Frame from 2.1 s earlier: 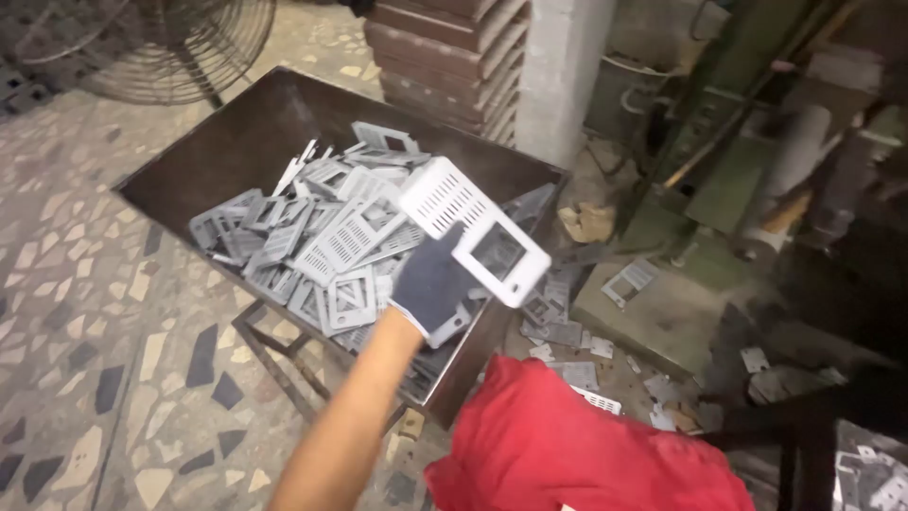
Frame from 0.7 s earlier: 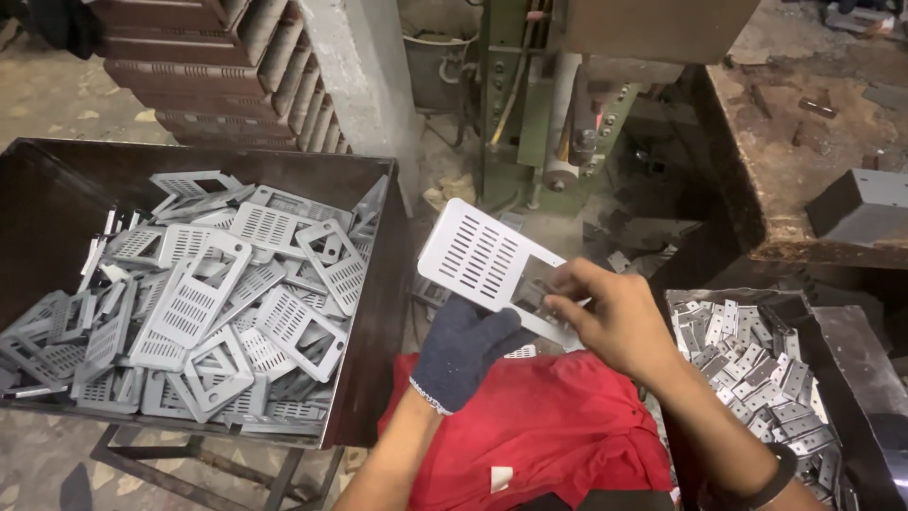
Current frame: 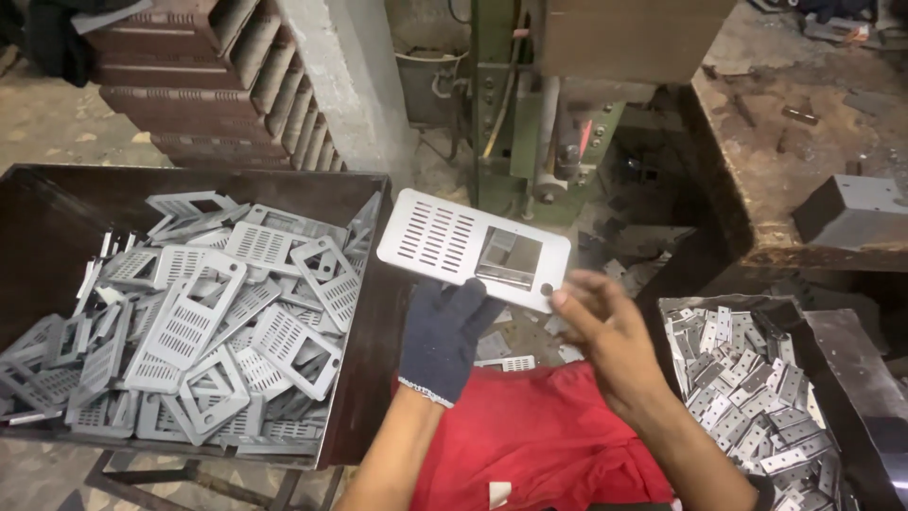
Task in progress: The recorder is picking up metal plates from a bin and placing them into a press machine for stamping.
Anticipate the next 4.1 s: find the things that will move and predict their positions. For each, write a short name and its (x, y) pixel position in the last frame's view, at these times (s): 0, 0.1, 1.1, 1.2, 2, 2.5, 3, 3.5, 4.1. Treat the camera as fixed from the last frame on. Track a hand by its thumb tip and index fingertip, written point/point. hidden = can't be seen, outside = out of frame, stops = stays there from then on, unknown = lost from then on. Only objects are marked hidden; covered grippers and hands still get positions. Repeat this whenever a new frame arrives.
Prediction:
grey slotted metal panel with square window: (475, 251) (481, 249) (491, 246) (491, 245) (488, 246) (511, 220) (557, 125) stops
small metal hinge with holes: (504, 275) (509, 275) (523, 272) (523, 271) (524, 270) (545, 246) (586, 149) stops
left hand: (475, 289)/(468, 266) (475, 285)/(471, 263) (473, 283)/(482, 272) (474, 283)/(482, 271) (476, 285)/(483, 277) (497, 259)/(506, 252) (541, 148)/(545, 143) stops
right hand: (562, 297)/(569, 277) (559, 301)/(555, 287) (571, 307)/(563, 291) (572, 306)/(566, 290) (575, 299)/(565, 285) (605, 274)/(592, 259) (644, 160)/(645, 162) (638, 160)/(641, 160) (637, 156)/(638, 156)

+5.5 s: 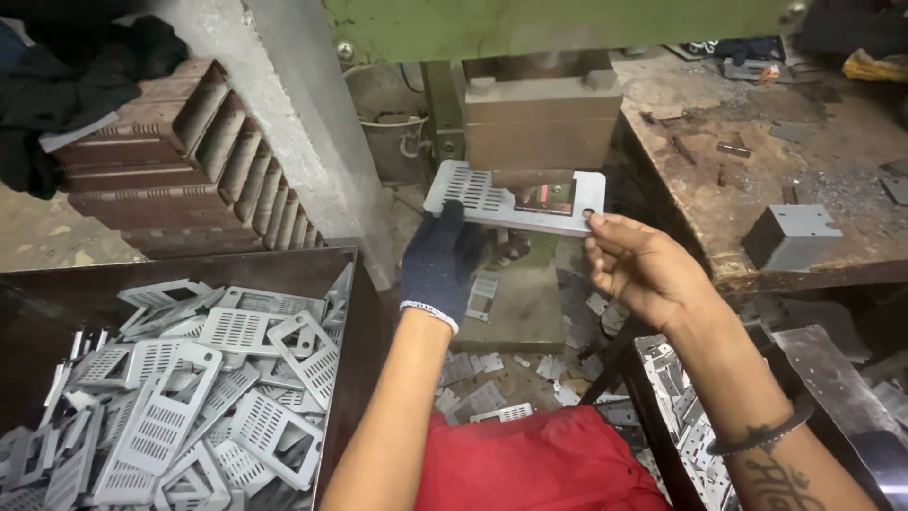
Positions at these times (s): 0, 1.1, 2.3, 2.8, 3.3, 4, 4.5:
grey slotted metal panel with square window: (514, 199) (520, 208) (473, 210) (498, 471) (437, 427) (522, 319) (529, 326)
small metal hinge with holes: (541, 216) (550, 221) hidden hidden (412, 447) (494, 338) (497, 342)
small grey square cover plate: (803, 220) (803, 220) (824, 227) (816, 219) (692, 218) (527, 350) (530, 358)
left hand: (451, 210)/(458, 198) (471, 226)/(464, 201) (474, 238)/(458, 211) (370, 422)/(384, 389) (402, 502)/(416, 469) (490, 367)/(501, 344) (494, 375)/(507, 351)
right hand: (600, 222)/(594, 225) (604, 224)/(598, 227) (773, 232)/(805, 231) (782, 237)/(854, 232) (688, 242)/(738, 211) (565, 327)/(561, 314) (560, 335)/(558, 326)

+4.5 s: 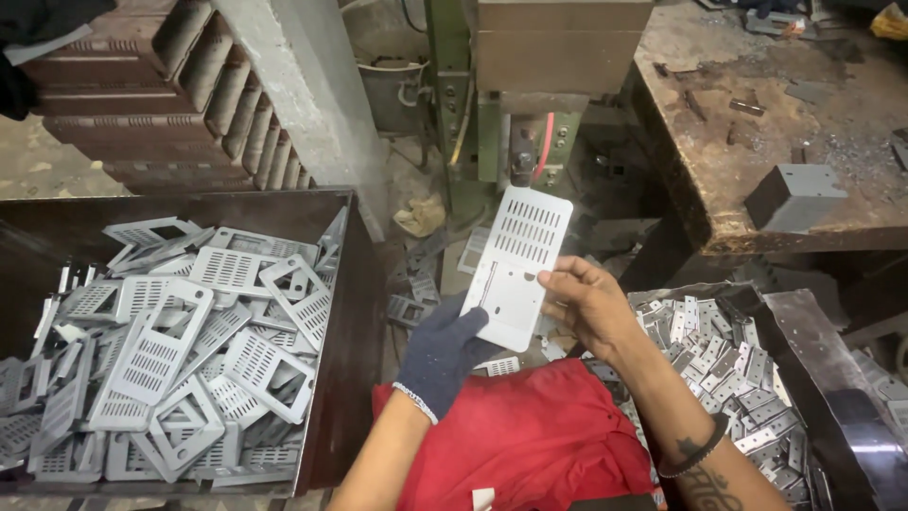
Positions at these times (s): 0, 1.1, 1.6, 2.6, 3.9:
grey slotted metal panel with square window: (516, 267) (522, 261) (528, 259) (536, 171) (530, 165)
small metal hinge with holes: (484, 282) (488, 277) (493, 275) (502, 172) (496, 163)
small grey square cover plate: (515, 291) (520, 287) (525, 286) (540, 174) (535, 160)
left hand: (479, 312)/(493, 291) (484, 309)/(492, 287) (487, 306)/(495, 281) (504, 193)/(510, 188) (503, 187)/(504, 166)
right hand: (547, 277)/(545, 268) (553, 266)/(549, 257) (560, 267)/(553, 255) (576, 149)/(565, 147) (576, 143)/(574, 138)

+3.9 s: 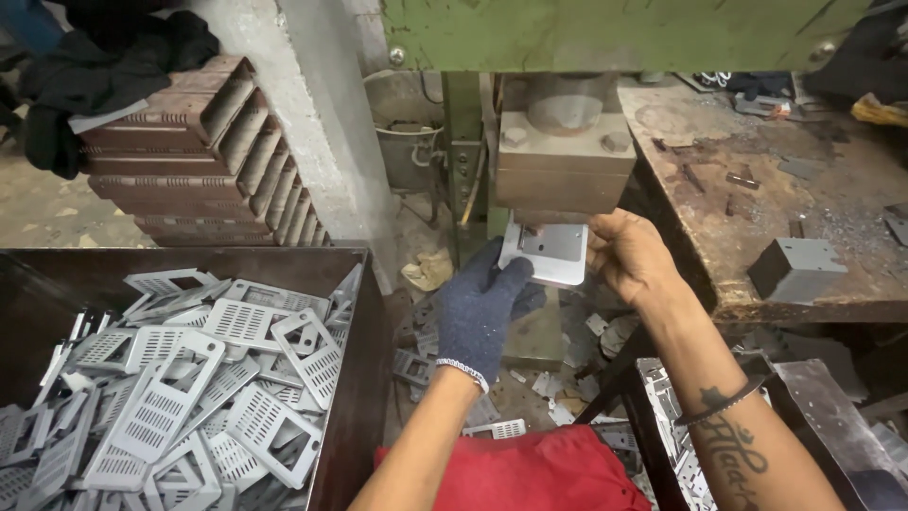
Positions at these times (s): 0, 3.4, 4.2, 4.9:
grey slotted metal panel with square window: (275, 433) (356, 368) (418, 376) (428, 369)
left hand: (522, 265)/(522, 244) (364, 395)/(364, 362) (437, 426)/(436, 399) (441, 421)/(446, 419)

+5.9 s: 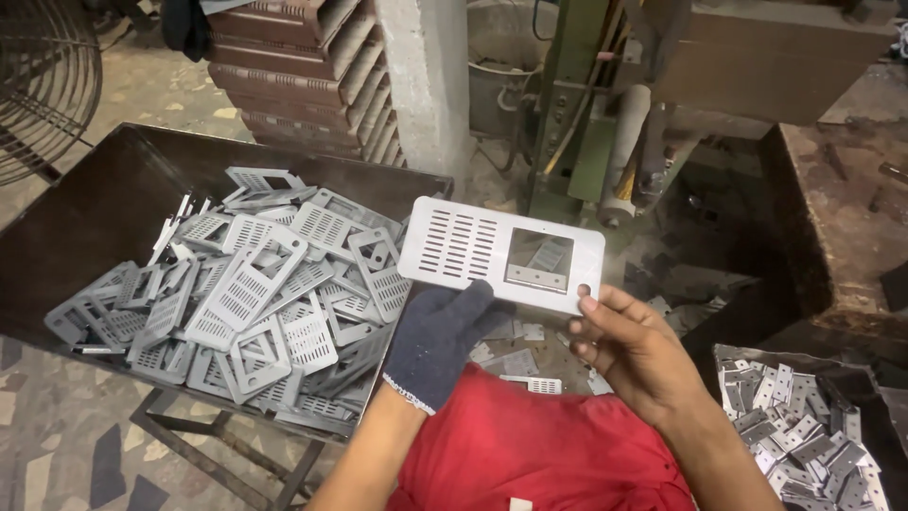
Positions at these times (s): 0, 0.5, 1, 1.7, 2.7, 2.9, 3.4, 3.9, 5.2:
grey slotted metal panel with square window: (501, 255) (514, 244) (604, 178) (629, 157) (635, 156) (634, 155) (656, 166) (654, 167) (539, 263)
small metal hinge with holes: (536, 278) (551, 269) (636, 207) (661, 177) (673, 180) (676, 178) (691, 189) (688, 188) hidden
left hand: (478, 287)/(495, 281) (492, 281)/(507, 266) (572, 198)/(576, 196) (615, 155)/(625, 163) (569, 146)/(575, 152) (566, 146)/(574, 157) (588, 150)/(592, 164) (598, 146)/(607, 150) (524, 223)/(545, 208)
right hand: (589, 301)/(579, 296) (607, 293)/(593, 289) (696, 231)/(689, 236) (723, 187)/(719, 189) (729, 188)/(725, 192) (728, 186)/(729, 191) (750, 202)/(746, 206) (751, 214)/(744, 214) outside

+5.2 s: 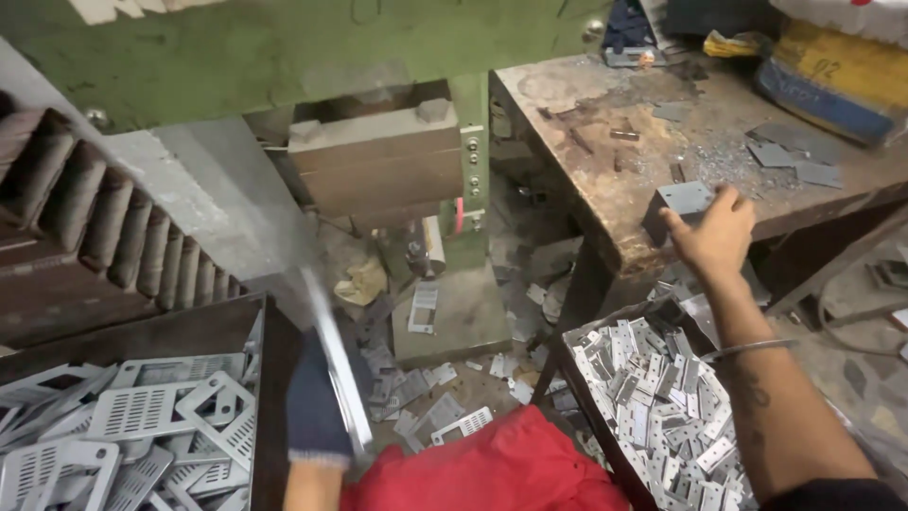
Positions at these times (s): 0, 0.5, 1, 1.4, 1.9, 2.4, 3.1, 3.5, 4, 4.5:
grey slotted metal panel with square window: (336, 362) (363, 413) (388, 459) (424, 351) (425, 357) (430, 350) (451, 332) (428, 253) (420, 259) (422, 245)
small metal hinge with holes: hidden hidden (360, 490) (400, 376) (396, 381) (400, 373) (416, 356) (394, 256) (388, 266) (391, 249)
small grey square cover plate: (687, 197) (668, 202) (620, 204) (406, 396) (408, 402) (413, 397) (429, 384) (409, 275) (406, 275) (409, 258)
right hand: (663, 214)/(719, 189) (654, 219)/(712, 199) (622, 227)/(657, 205) (451, 413)/(452, 339) (466, 369)/(468, 329) (467, 350)/(459, 342) (490, 336)/(483, 326) (473, 229)/(463, 224) (462, 227)/(454, 222) (464, 215)/(454, 212)

